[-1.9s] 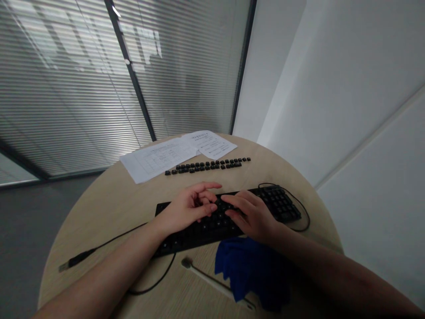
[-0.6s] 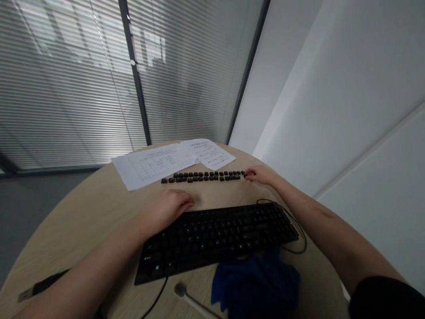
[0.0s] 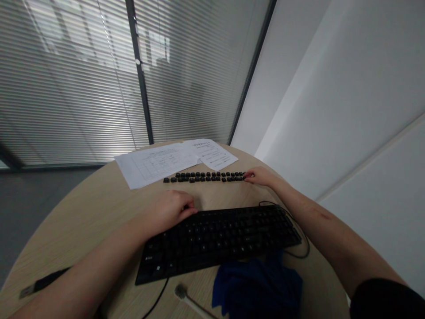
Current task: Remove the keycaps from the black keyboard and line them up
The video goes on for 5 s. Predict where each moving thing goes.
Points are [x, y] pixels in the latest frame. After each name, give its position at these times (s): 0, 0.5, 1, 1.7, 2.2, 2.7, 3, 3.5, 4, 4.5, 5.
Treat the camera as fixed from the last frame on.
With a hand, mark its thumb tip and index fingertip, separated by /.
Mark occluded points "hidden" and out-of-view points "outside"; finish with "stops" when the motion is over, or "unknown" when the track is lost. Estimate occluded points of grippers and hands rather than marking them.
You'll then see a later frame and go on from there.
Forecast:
keycap puller with black handle: hidden hidden hidden hidden [277, 198] [272, 204] stops
right hand: [246, 180]/[244, 178] [255, 169]/[252, 172] [257, 180]/[257, 186] [250, 175]/[251, 181] [275, 186]/[272, 196] [271, 193]/[270, 203] [269, 194]/[269, 205] [268, 191]/[270, 202] [268, 190]/[270, 203] [266, 193]/[269, 207] [271, 190]/[270, 203]

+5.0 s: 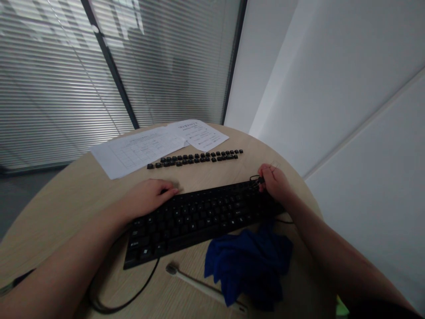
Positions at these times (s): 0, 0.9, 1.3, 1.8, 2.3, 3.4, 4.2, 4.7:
keycap puller with black handle: [261, 180] [269, 174] [269, 176] hidden hidden hidden hidden hidden
black keycap: hidden [231, 163] [210, 160] stops
right hand: [260, 165]/[260, 178] [272, 161]/[270, 171] [273, 160]/[267, 175] [241, 147]/[233, 145] [206, 148]/[202, 147] [206, 151]/[201, 151] [212, 155]/[205, 157] [213, 156]/[206, 158]

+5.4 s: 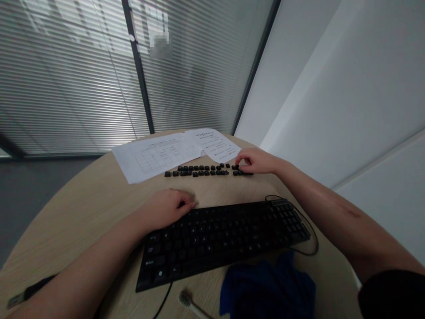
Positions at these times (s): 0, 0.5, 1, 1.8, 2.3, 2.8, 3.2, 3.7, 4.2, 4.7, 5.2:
black keycap: [226, 173] [226, 173] [226, 173] [226, 173] [226, 173] [229, 183] [229, 188] stops
black keycap: [236, 167] [234, 193] [221, 201] [219, 201] [191, 180] stops
left hand: [194, 204]/[186, 213] [211, 202]/[214, 202] [223, 204]/[222, 209] [220, 204]/[222, 206] [193, 184]/[194, 180] stops
right hand: [241, 168]/[236, 167] [240, 197]/[232, 195] [222, 206]/[211, 191] [221, 203]/[214, 198] [232, 175]/[230, 174] [231, 184]/[232, 183] [224, 163]/[222, 162] [224, 165]/[224, 165] [231, 170]/[225, 169] [226, 169]/[225, 167] [225, 167]/[228, 167]

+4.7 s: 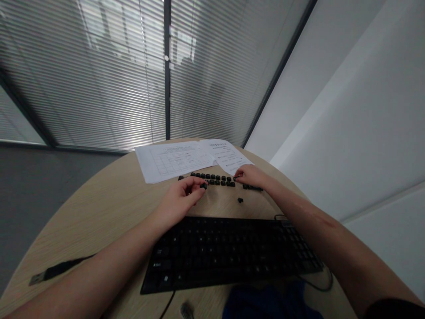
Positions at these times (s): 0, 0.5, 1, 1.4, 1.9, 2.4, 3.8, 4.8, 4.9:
black keycap: [204, 186] [204, 186] [203, 186] [203, 186] [203, 186] [203, 186] [203, 185] [217, 194] [217, 197]
left hand: [206, 190]/[207, 186] [206, 190]/[207, 186] [205, 190]/[207, 186] [205, 190]/[206, 186] [205, 190]/[206, 186] [205, 189]/[207, 185] [206, 189]/[208, 185] [218, 195]/[218, 198] [220, 198]/[219, 198]
right hand: [237, 180]/[235, 178] [236, 178]/[238, 179] [237, 181]/[232, 179] [235, 180]/[233, 178] [242, 173]/[240, 172] [238, 178]/[239, 178] [247, 168]/[248, 167] [218, 197]/[212, 191] [220, 199]/[211, 194]

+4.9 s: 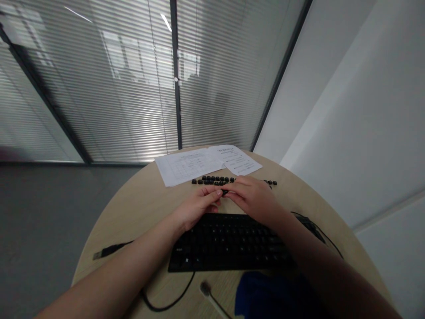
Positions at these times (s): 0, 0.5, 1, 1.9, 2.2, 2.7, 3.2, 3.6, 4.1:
black keycap: [248, 198] [248, 198] [248, 198] [248, 198] [248, 198] [248, 197] [251, 199] [286, 189] [280, 193]
black keycap: [224, 192] [225, 194] [251, 183] [247, 183] stops
left hand: [227, 192]/[227, 194] [227, 195]/[224, 189] [222, 209]/[225, 207] [222, 215]/[226, 211] [221, 215]/[225, 211] [220, 215]/[224, 211] [221, 214]/[224, 211] [221, 213]/[223, 216] [220, 213]/[221, 214]
right hand: [228, 194]/[220, 191] [224, 198]/[221, 192] [252, 183]/[251, 182] [248, 187]/[246, 183] [252, 182]/[250, 177] [250, 200]/[247, 198] [253, 202]/[250, 199] [286, 192]/[284, 189] [286, 195]/[278, 186]

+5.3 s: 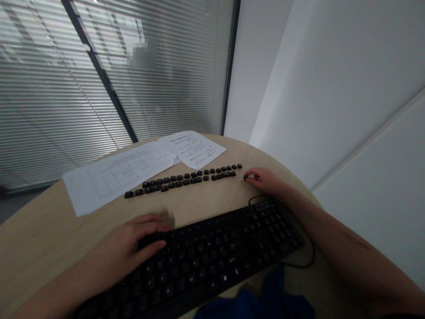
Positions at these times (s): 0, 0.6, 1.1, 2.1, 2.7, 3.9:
black keycap: [246, 178] [248, 175] [248, 175] [242, 173] [240, 172] [238, 169]
right hand: [247, 180]/[244, 178] [248, 179]/[245, 173] [247, 179]/[247, 176] [244, 176]/[242, 173] [243, 175]/[241, 173] [244, 174]/[238, 167]

